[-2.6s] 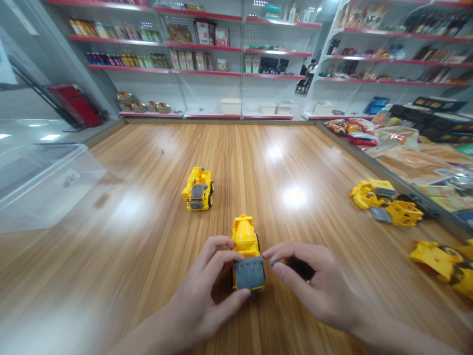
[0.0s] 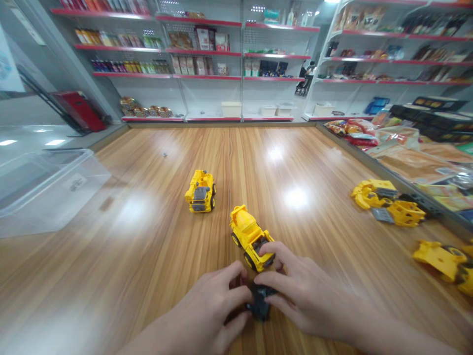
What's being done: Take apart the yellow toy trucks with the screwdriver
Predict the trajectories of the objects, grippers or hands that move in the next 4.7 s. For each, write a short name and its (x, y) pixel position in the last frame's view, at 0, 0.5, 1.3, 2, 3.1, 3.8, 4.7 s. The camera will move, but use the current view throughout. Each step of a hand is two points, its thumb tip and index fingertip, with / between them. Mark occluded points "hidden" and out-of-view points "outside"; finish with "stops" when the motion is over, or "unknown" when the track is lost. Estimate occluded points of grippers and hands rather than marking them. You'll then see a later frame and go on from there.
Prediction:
yellow toy cement mixer truck: (253, 240) (252, 240) (261, 232) (258, 255) (247, 259) (251, 264) (252, 267)
black screwdriver: hidden hidden hidden (303, 255) (289, 262) (289, 271) (288, 270)
gray toy cab roof: (259, 303) (258, 297) (221, 250) (212, 243) stops
black toy wheel: hidden hidden hidden (270, 244) (267, 258) (270, 262) (270, 262)
left hand: (244, 310)/(256, 311) (245, 306)/(256, 310) (220, 262)/(220, 271) (242, 304)/(256, 283) (245, 289)/(226, 289) (248, 297)/(232, 296) (252, 307)/(235, 302)
right hand: (274, 295)/(258, 287) (274, 290)/(265, 294) (276, 268)/(266, 269) (286, 249)/(278, 243) (276, 260)/(284, 276) (277, 266)/(287, 288) (278, 268)/(280, 279)

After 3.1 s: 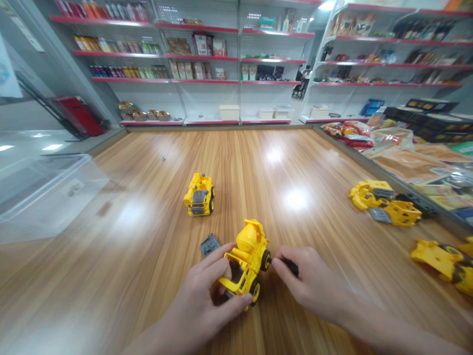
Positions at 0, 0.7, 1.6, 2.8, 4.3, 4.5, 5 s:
yellow toy cement mixer truck: (246, 262) (250, 267) (251, 270) (251, 269) (238, 252) (245, 256) (255, 261)
black screwdriver: (288, 264) (289, 273) (287, 272) (287, 270) (291, 262) (298, 259) (287, 302)
black toy wheel: (266, 260) (269, 265) (268, 265) (269, 264) (258, 243) (260, 252) (269, 255)
small gray screw: hidden hidden hidden hidden (270, 255) (276, 248) (262, 302)
left hand: (244, 292)/(225, 293) (247, 300)/(232, 300) (252, 311)/(235, 306) (251, 309)/(231, 306) (234, 273)/(220, 285) (240, 286)/(231, 289) (248, 306)/(260, 283)
right hand: (275, 262)/(283, 278) (276, 269)/(286, 291) (277, 271)/(279, 282) (277, 271)/(282, 281) (276, 257)/(277, 268) (280, 253)/(280, 263) (274, 307)/(271, 306)

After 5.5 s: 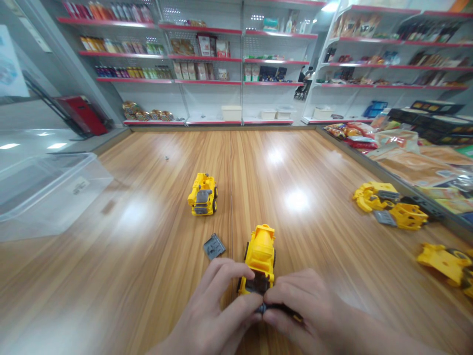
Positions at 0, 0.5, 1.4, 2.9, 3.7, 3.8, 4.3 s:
black screwdriver: (288, 312) (295, 293) (295, 292) (295, 284) stops
black toy wheel: (274, 257) (274, 255) (274, 255) (273, 246) stops
left hand: (247, 304)/(261, 305) (214, 245)/(213, 244) (213, 250)/(214, 250) (214, 254)/(215, 257) (205, 254)/(216, 255) (206, 253)/(215, 255) (212, 253)/(215, 257)
right hand: (271, 313)/(271, 318) (278, 293)/(275, 297) (278, 293)/(273, 296) (278, 281)/(275, 285) stops

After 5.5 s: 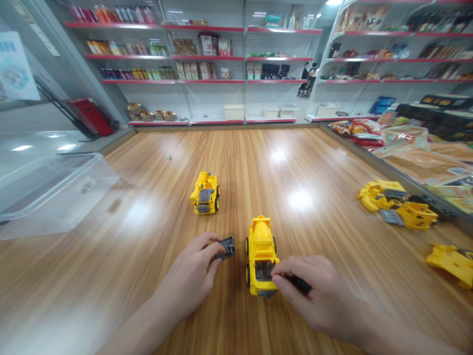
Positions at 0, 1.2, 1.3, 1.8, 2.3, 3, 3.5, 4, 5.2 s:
yellow toy cement mixer truck: (262, 256) (263, 257) (261, 262) (252, 260) (249, 261) (255, 256) (263, 252) (262, 253) (268, 241)
black screwdriver: (298, 283) (296, 287) (290, 296) (298, 264) (297, 263) (305, 263) (290, 308) (292, 281) (300, 268)
black toy wheel: (275, 245) (277, 247) (277, 253) (273, 255) (273, 258) (281, 255) (260, 304) (216, 238) (215, 232)
left hand: (218, 256)/(224, 257) (224, 263)/(235, 244) (235, 284)/(249, 261) (236, 282)/(238, 285) (229, 273)/(229, 281) (239, 280)/(247, 281) (252, 312)/(267, 289) (219, 246)/(218, 229) (213, 241)/(215, 235)
right hand: (280, 281)/(277, 285) (276, 286)/(274, 292) (273, 296)/(270, 302) (285, 260)/(282, 265) (285, 263)/(282, 264) (286, 267)/(283, 252) (269, 322)/(265, 286) (279, 281)/(272, 281) (288, 266)/(280, 264)

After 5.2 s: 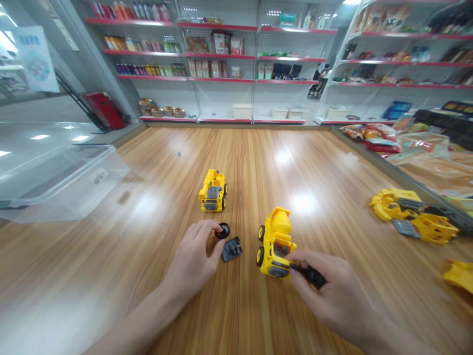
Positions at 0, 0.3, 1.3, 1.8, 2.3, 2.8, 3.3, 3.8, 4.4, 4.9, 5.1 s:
yellow toy cement mixer truck: (276, 244) (276, 243) (276, 243) (277, 243) (277, 242) (278, 242) (277, 242) (271, 254) (264, 259) (268, 266) (282, 298)
black screwdriver: (310, 274) (310, 273) (310, 273) (311, 273) (311, 271) (311, 270) (311, 273) (302, 294) (299, 271) (306, 253) (317, 234)
black toy wheel: (222, 231) (229, 238) (228, 239) (216, 231) stops
left hand: (220, 239)/(222, 233) (225, 247)/(229, 242) (225, 247)/(226, 243) (214, 238)/(215, 234) (224, 250)/(226, 253) (226, 254)/(237, 242) (225, 250)/(235, 241) (249, 293)/(268, 270) (254, 296)/(255, 267) (244, 290)/(258, 291) (250, 329)/(265, 314)
right hand: (297, 271)/(289, 268) (296, 270)/(290, 268) (296, 269)/(288, 268) (296, 270)/(289, 268) (297, 268)/(290, 266) (297, 268)/(290, 265) (297, 270)/(289, 267) (294, 291)/(276, 277) (290, 268)/(294, 285) (308, 253)/(294, 227) (310, 237)/(300, 220)

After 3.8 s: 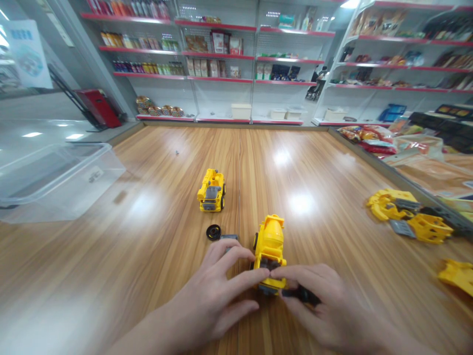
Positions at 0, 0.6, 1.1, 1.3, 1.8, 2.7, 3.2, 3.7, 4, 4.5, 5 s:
yellow toy cement mixer truck: (270, 254) (263, 260) (268, 267) (282, 300) (278, 298) (273, 257) (264, 253) (264, 254) stops
black screwdriver: (302, 295) (298, 271) (305, 253) (316, 235) (314, 284) (311, 265) (303, 263) (300, 271) (300, 274) stops
left hand: (248, 294)/(268, 271) (253, 298)/(254, 268) (243, 292)/(258, 293) (249, 332)/(264, 316) (233, 272)/(250, 265) (245, 293)/(262, 272) (245, 282)/(251, 281) (242, 282)/(249, 282) (243, 284)/(248, 285) (241, 286)/(247, 291) (245, 287)/(248, 289)
right hand: (293, 292)/(276, 278) (290, 269)/(293, 285) (307, 253)/(293, 227) (309, 238)/(299, 220) (306, 292)/(281, 272) (296, 260)/(294, 250) (292, 259)/(289, 263) (288, 269)/(290, 284) (288, 273)/(297, 292) stops

